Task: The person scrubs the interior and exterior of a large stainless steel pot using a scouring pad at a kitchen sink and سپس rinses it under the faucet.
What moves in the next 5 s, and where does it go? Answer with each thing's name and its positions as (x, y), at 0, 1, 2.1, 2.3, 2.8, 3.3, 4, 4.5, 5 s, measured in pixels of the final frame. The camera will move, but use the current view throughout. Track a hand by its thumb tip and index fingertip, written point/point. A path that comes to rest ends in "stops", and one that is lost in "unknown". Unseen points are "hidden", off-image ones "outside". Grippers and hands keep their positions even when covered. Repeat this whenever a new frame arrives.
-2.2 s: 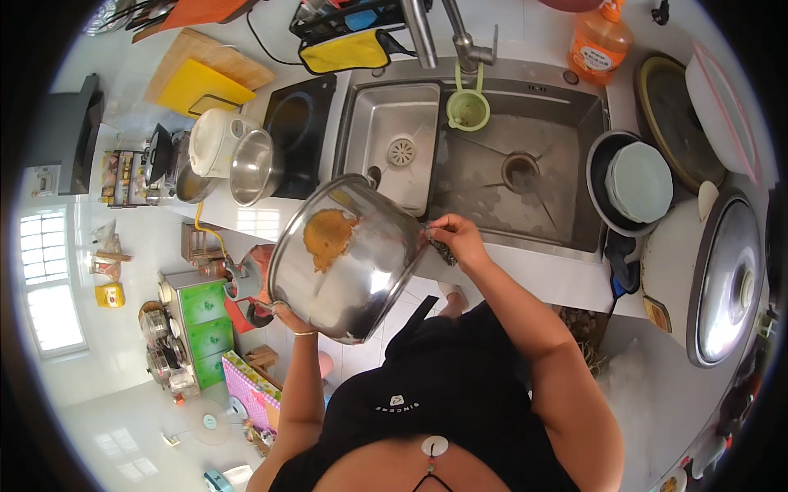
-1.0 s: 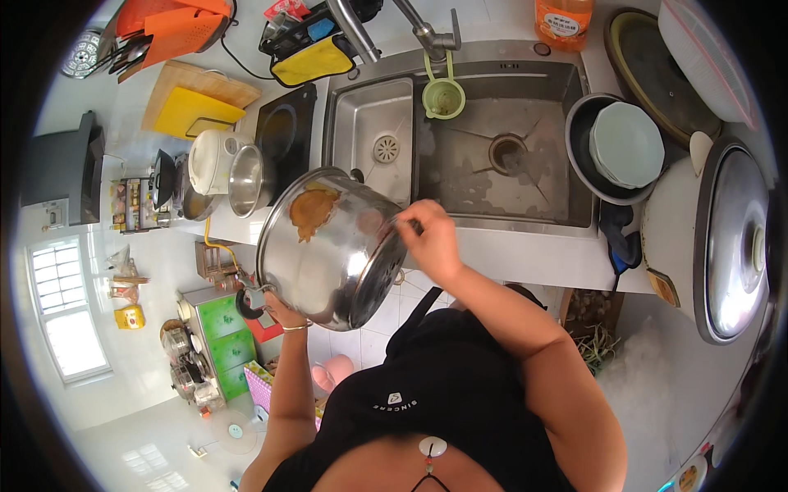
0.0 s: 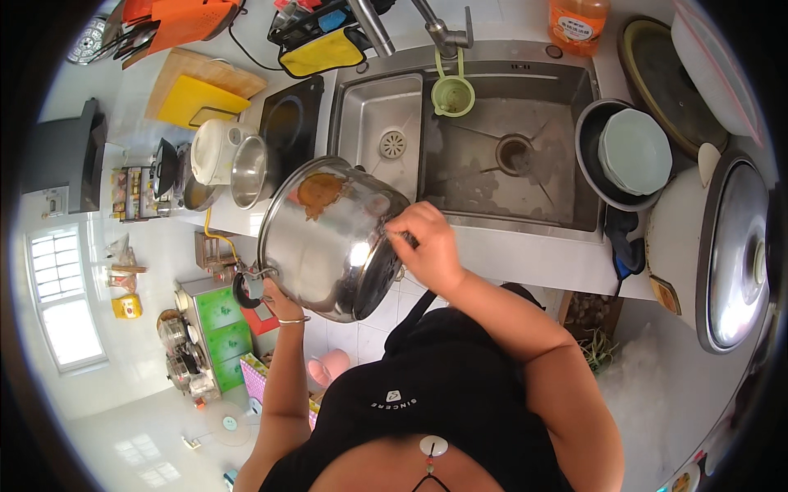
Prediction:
large stainless steel pot: (334, 240) (333, 229) (442, 154) (464, 144) (464, 140) (390, 150) (357, 173) (371, 168) (409, 169)
steel wool scouring pad: (408, 239) (399, 233) hidden hidden hidden (463, 129) (446, 134) (456, 139) hidden
left hand: (264, 277)/(278, 266) (263, 268)/(283, 269) (403, 126)/(400, 134) (425, 104)/(419, 108) (409, 81)/(399, 82) (316, 108)/(315, 107) (291, 140)/(293, 135) (309, 132)/(306, 134) (350, 99)/(356, 103)
right hand: (398, 227)/(401, 224) (387, 221)/(389, 217) (488, 31)/(469, 14) (482, 33)/(471, 26) (472, 27)/(472, 20) (450, 107)/(445, 111) (435, 116)/(424, 110) (447, 128)/(436, 123) (490, 150)/(486, 159)

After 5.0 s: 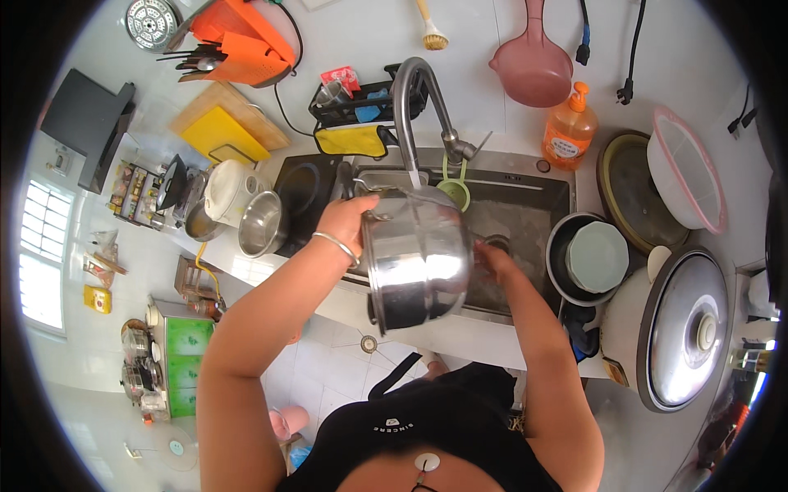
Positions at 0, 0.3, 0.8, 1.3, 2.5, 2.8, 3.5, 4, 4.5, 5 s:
large stainless steel pot: (416, 258) (459, 242) (453, 233) (427, 205) (386, 239) (383, 252) (390, 266) (398, 272) (410, 268) (411, 268)
left hand: (381, 190)/(385, 193) (403, 155)/(411, 164) (385, 168)/(391, 172) (343, 195)/(355, 208) (317, 268)/(329, 252) (312, 279)/(328, 257) (315, 285)/(332, 271) (333, 279)/(352, 273) (342, 280)/(359, 276) (342, 283)/(360, 276)
right hand: (481, 246)/(477, 253) (488, 244)/(466, 248) (511, 236)/(478, 242) (495, 192)/(475, 212) (475, 158)/(476, 165) (480, 127)/(492, 126) (463, 224)/(444, 230) (474, 244)/(464, 238) (493, 283)/(488, 290) (493, 295)/(490, 295)

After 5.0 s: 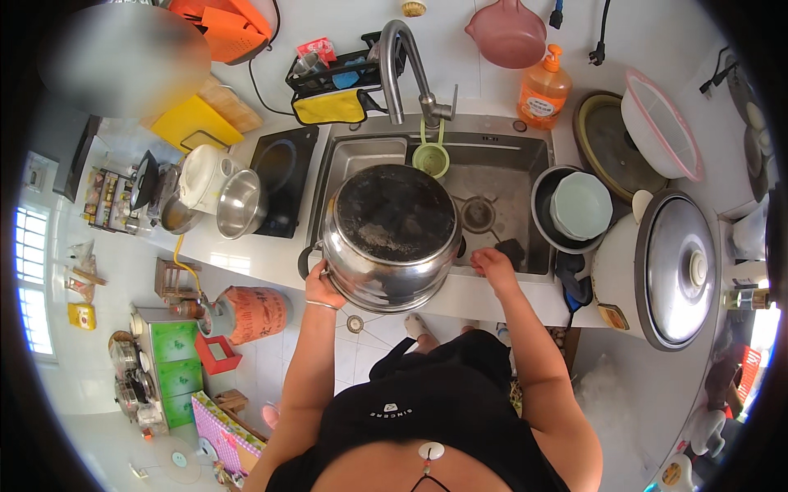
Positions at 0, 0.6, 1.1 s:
blue and dark gray cloth: (574, 282) (574, 282) (532, 276)
right hand: (476, 254)/(472, 255) (538, 284)/(542, 268) (562, 263)/(557, 265)

